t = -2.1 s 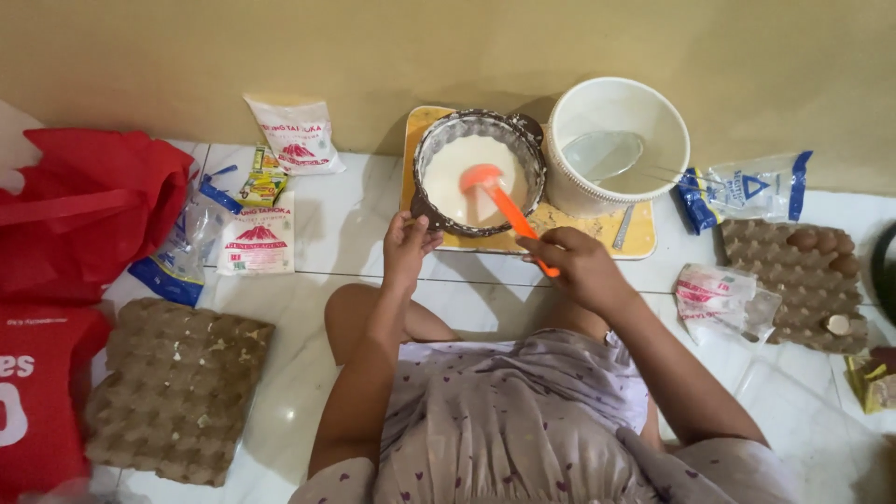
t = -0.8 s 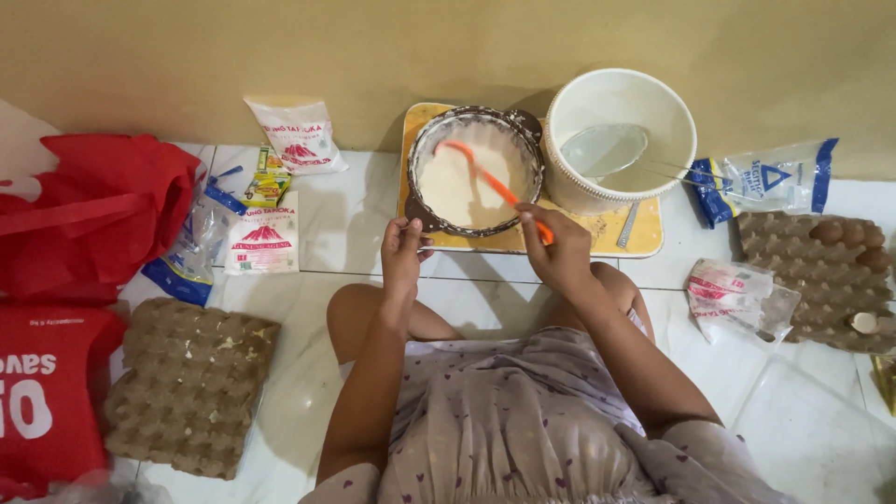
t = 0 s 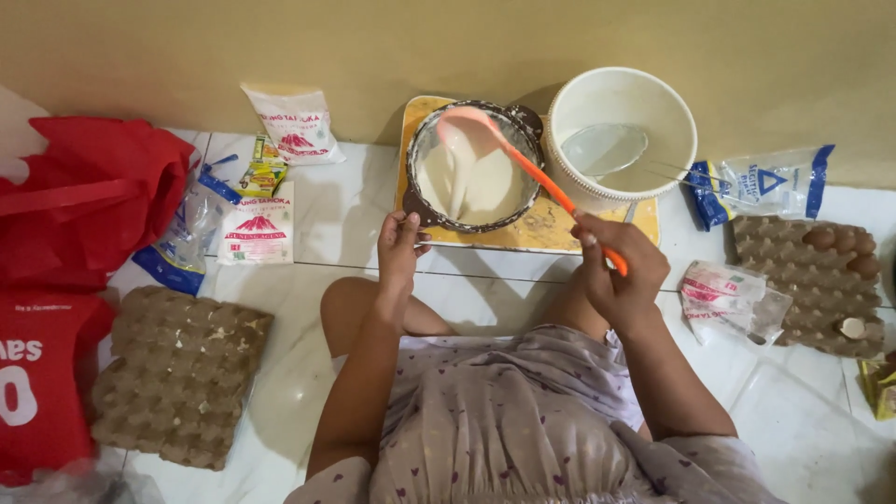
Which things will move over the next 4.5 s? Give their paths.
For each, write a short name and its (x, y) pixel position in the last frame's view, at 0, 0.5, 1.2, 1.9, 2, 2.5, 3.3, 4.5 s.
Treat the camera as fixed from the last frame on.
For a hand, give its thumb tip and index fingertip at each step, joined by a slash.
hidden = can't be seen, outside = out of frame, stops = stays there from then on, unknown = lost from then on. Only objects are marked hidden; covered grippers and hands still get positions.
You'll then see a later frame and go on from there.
orange plastic ladle: (529, 168) (499, 178) (513, 218) (517, 201) (517, 218) (483, 188) (519, 221) (504, 195)
left hand: (412, 215)/(414, 216) (412, 216)/(413, 217) (412, 216)/(413, 217) (411, 216)/(411, 217) (411, 216)/(412, 216) (411, 216)/(413, 216) (411, 218)/(410, 216) (430, 222)/(427, 221)
right hand: (582, 231)/(575, 217) (520, 228)/(515, 212) (532, 260)/(532, 250) (528, 243)/(529, 230) (528, 261)/(529, 246) (505, 233)/(498, 220) (543, 260)/(538, 249) (520, 239)/(515, 223)

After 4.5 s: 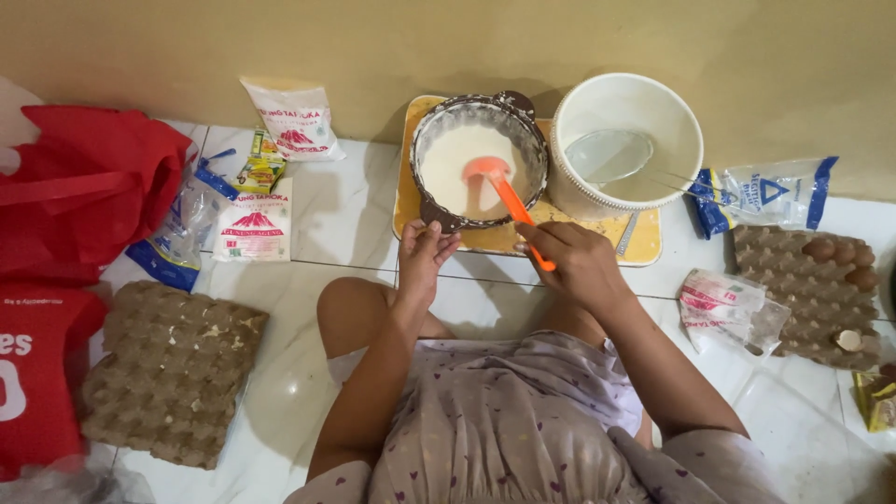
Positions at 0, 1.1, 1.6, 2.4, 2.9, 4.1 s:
orange plastic ladle: (510, 200) (496, 183) (475, 194) (499, 190) (491, 202) (508, 219)
right hand: (525, 246)/(520, 229) (522, 225)/(515, 211) (501, 241)/(493, 227) (514, 235)/(509, 223) (503, 252)/(499, 237) (539, 249)/(532, 235)

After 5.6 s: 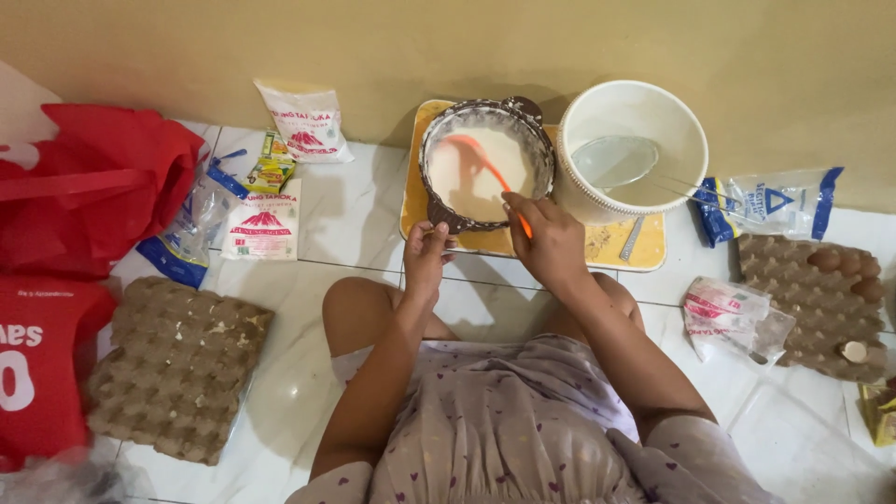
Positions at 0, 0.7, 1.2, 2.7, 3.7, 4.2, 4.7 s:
orange plastic ladle: (494, 172) (512, 223) (491, 200) (486, 183) (483, 188) (516, 225) (497, 171)
right hand: (510, 210)/(506, 200) (540, 263)/(534, 252) (516, 241)/(510, 225) (499, 229)/(491, 212) (508, 234)/(491, 222) (529, 266)/(525, 255) (504, 211)/(498, 203)

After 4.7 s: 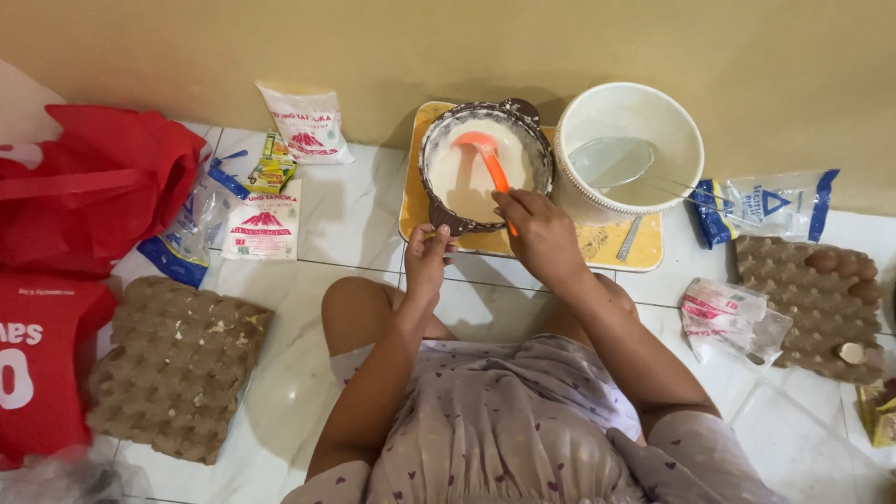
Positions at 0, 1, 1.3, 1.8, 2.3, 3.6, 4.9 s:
orange plastic ladle: (494, 171) (479, 194) (509, 179) (511, 212) (535, 166) (564, 187) (547, 212)
dark two-handled pot of batter: (486, 167) (484, 166) (484, 166) (484, 169) (485, 170) (486, 185) (490, 178)
right hand: (501, 211)/(495, 202) (501, 238)/(488, 230) (527, 226)/(514, 219) (556, 210)/(557, 207) (584, 197)/(585, 194) (624, 192)/(608, 179) (610, 205)/(604, 190)

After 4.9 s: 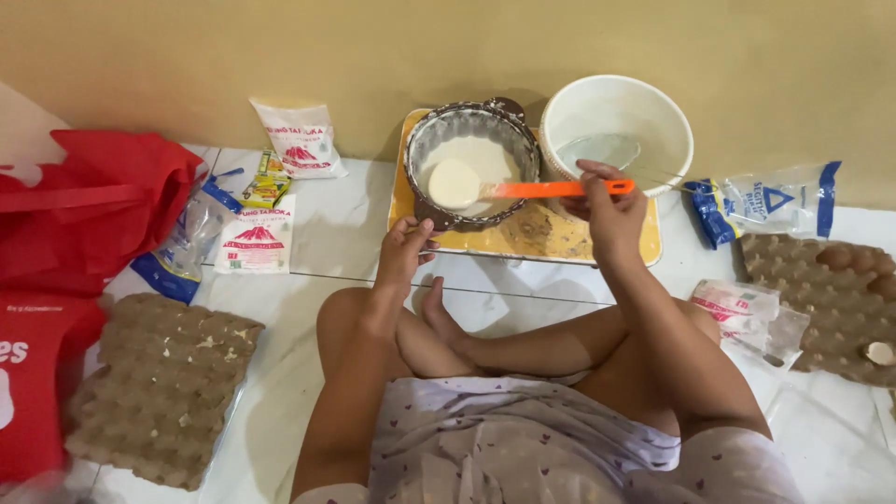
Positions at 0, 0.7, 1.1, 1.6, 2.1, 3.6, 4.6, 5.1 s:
orange plastic ladle: (526, 189) (552, 104) (512, 146) (501, 180) (514, 158) (504, 166) (492, 195) (504, 163)
right hand: (588, 177)/(582, 163) (633, 171)/(631, 176) (534, 186)/(527, 179) (542, 169)/(538, 166) (535, 196)/(536, 189) (521, 209)/(511, 201) (514, 230)/(501, 221) (518, 205)/(510, 199)

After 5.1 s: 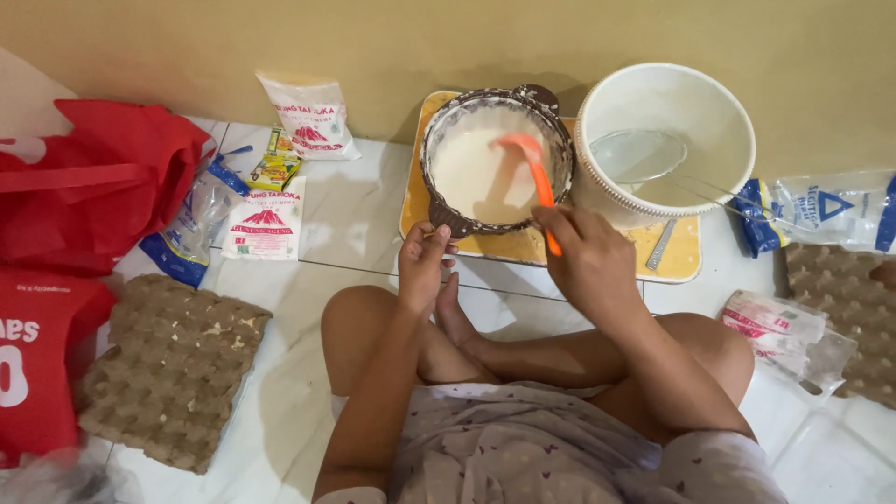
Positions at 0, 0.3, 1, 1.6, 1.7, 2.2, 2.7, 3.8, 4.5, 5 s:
orange plastic ladle: (539, 176) (503, 219) (515, 222) (540, 214) (517, 223) (540, 177) (504, 171) (536, 210) (538, 204) (518, 166)
right hand: (552, 225)/(543, 219) (524, 264)/(516, 255) (540, 264)/(526, 257) (554, 256)/(546, 248) (534, 260)/(527, 253) (552, 222)/(545, 218) (529, 218)/(514, 211) (558, 244)/(551, 237) (560, 253)/(548, 250) (538, 214)/(525, 208)

